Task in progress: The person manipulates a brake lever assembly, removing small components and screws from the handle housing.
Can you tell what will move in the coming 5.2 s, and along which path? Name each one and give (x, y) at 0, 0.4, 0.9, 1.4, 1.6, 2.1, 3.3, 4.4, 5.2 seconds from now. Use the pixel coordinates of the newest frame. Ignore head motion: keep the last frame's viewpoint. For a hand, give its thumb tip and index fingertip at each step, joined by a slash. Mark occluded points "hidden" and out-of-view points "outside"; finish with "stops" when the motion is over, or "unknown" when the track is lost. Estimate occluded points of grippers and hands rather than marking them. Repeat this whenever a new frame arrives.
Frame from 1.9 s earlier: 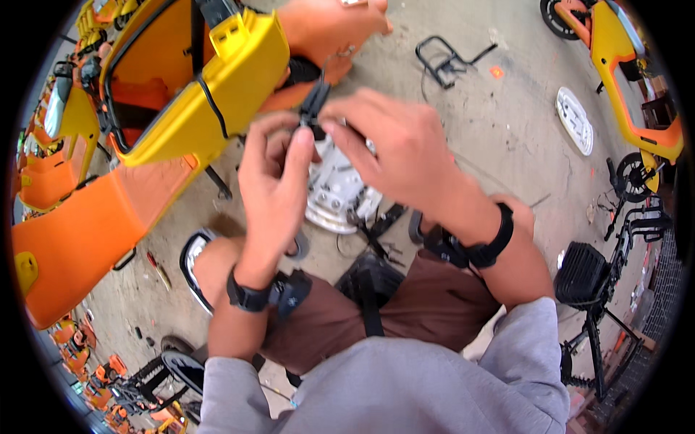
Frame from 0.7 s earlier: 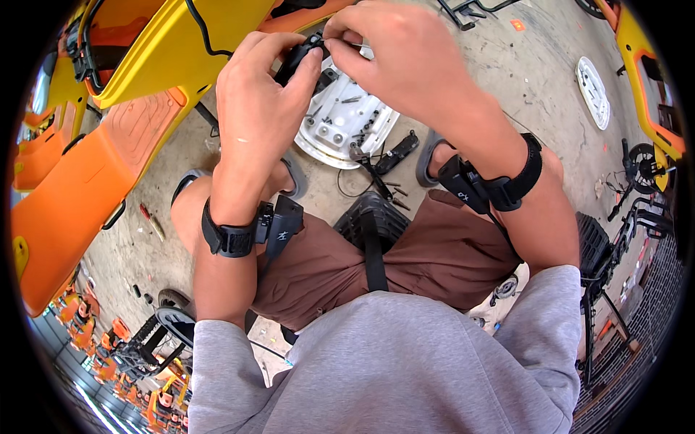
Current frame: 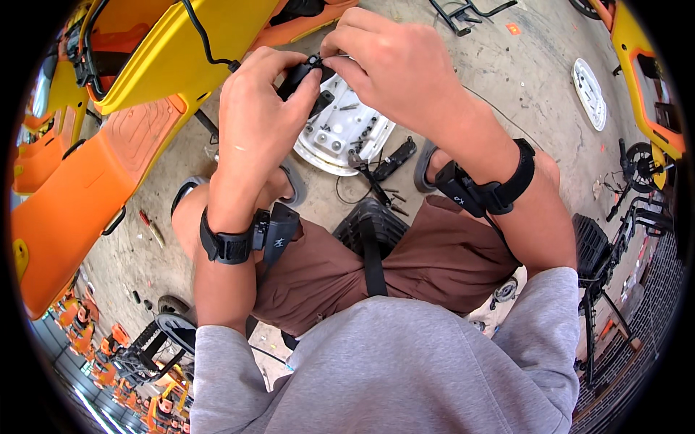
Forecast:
black brake lever assembly with cable: (300, 75) (301, 75) (304, 59) (304, 51) (323, 46) (336, 49) (349, 87) (308, 65) (335, 47)
left hand: (314, 75)/(303, 64) (313, 77)/(300, 66) (312, 66)/(302, 51) (311, 63)/(296, 50) (320, 69)/(315, 47) (342, 83)/(335, 51) (308, 57)/(355, 103) (323, 80)/(300, 43) (341, 59)/(323, 31)
right hand: (344, 59)/(349, 54) (341, 60)/(343, 53) (334, 52)/(339, 46) (328, 50)/(330, 51) (345, 50)/(346, 42) (373, 63)/(369, 56) (382, 76)/(386, 69) (369, 78)/(372, 75) (407, 50)/(408, 46)

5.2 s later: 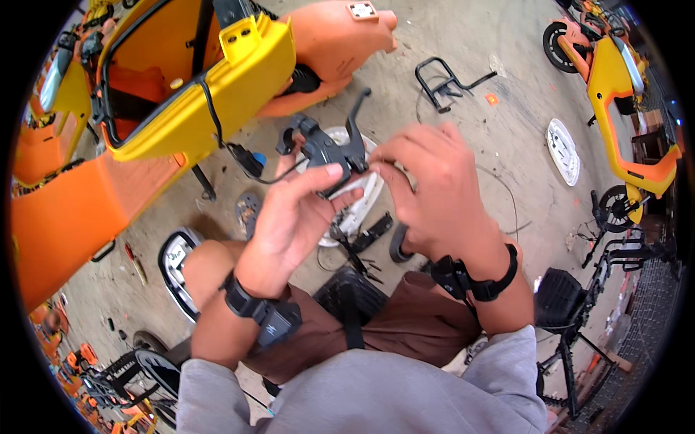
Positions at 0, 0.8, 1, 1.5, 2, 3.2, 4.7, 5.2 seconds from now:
black brake lever assembly with cable: (329, 155) (322, 161) (319, 161) (322, 168) (309, 170) (294, 163) (280, 155) (283, 155)
left hand: (333, 170)/(320, 134) (340, 175)/(321, 143) (338, 177)/(319, 145) (329, 176)/(335, 165) (328, 175)/(320, 160) (309, 163)/(317, 158) (298, 158)/(303, 141) (303, 156)/(290, 147)
right hand: (387, 165)/(388, 163) (369, 173)/(369, 166) (369, 174)/(367, 168) (373, 176)/(371, 173) (362, 180)/(366, 176) (349, 181)/(348, 175) (337, 171)/(341, 169) (343, 169)/(344, 164)

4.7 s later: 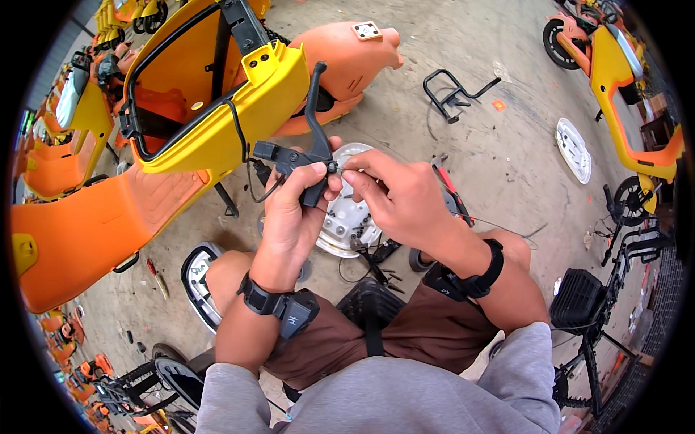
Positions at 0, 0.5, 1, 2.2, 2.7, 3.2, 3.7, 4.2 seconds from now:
black brake lever assembly with cable: (301, 164) (304, 164) (301, 160) (308, 171) (308, 171) (299, 161) (274, 138) (261, 141)
left hand: (317, 165)/(321, 151) (322, 164)/(310, 157) (317, 160)/(316, 140) (299, 147)/(319, 147) (303, 149)/(324, 139) (281, 136)/(302, 112) (238, 116)/(274, 88) (216, 126)/(265, 92)
right hand: (353, 176)/(356, 174) (357, 174)/(358, 170) (358, 174)/(362, 169) (356, 186)/(356, 175) (353, 178)/(359, 172) (342, 175)/(340, 163) (311, 175)/(306, 148) (295, 196)/(290, 151)

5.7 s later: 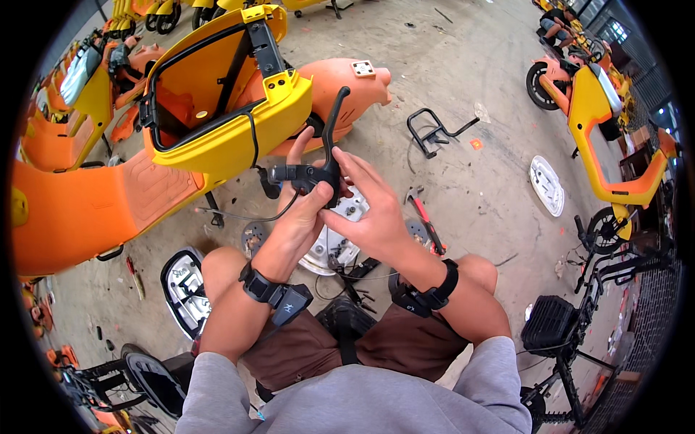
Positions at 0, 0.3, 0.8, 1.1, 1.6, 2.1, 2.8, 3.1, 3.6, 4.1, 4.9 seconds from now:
black brake lever assembly with cable: (317, 177) (324, 179) (364, 150) (344, 199) (348, 215) (341, 207) (330, 198) (327, 198) (334, 199) (328, 191) (391, 184)
left hand: (330, 186)/(312, 134) (358, 194)/(324, 135) (312, 268)/(317, 243) (347, 234)/(339, 164) (354, 231)/(344, 193) (350, 194)/(347, 190) (328, 177)/(341, 193) (326, 179)/(342, 194) (338, 182)/(336, 177) (331, 179)/(329, 174) (378, 167)/(376, 184)
right hand: (330, 213)/(337, 150) (340, 204)/(347, 151) (374, 177)/(381, 131) (379, 210)/(349, 174) (374, 217)/(354, 190) (431, 162)/(432, 128) (353, 215)/(350, 186) (351, 218)/(348, 188) (364, 212)/(354, 185) (369, 195)/(359, 172) (368, 247)/(366, 240)

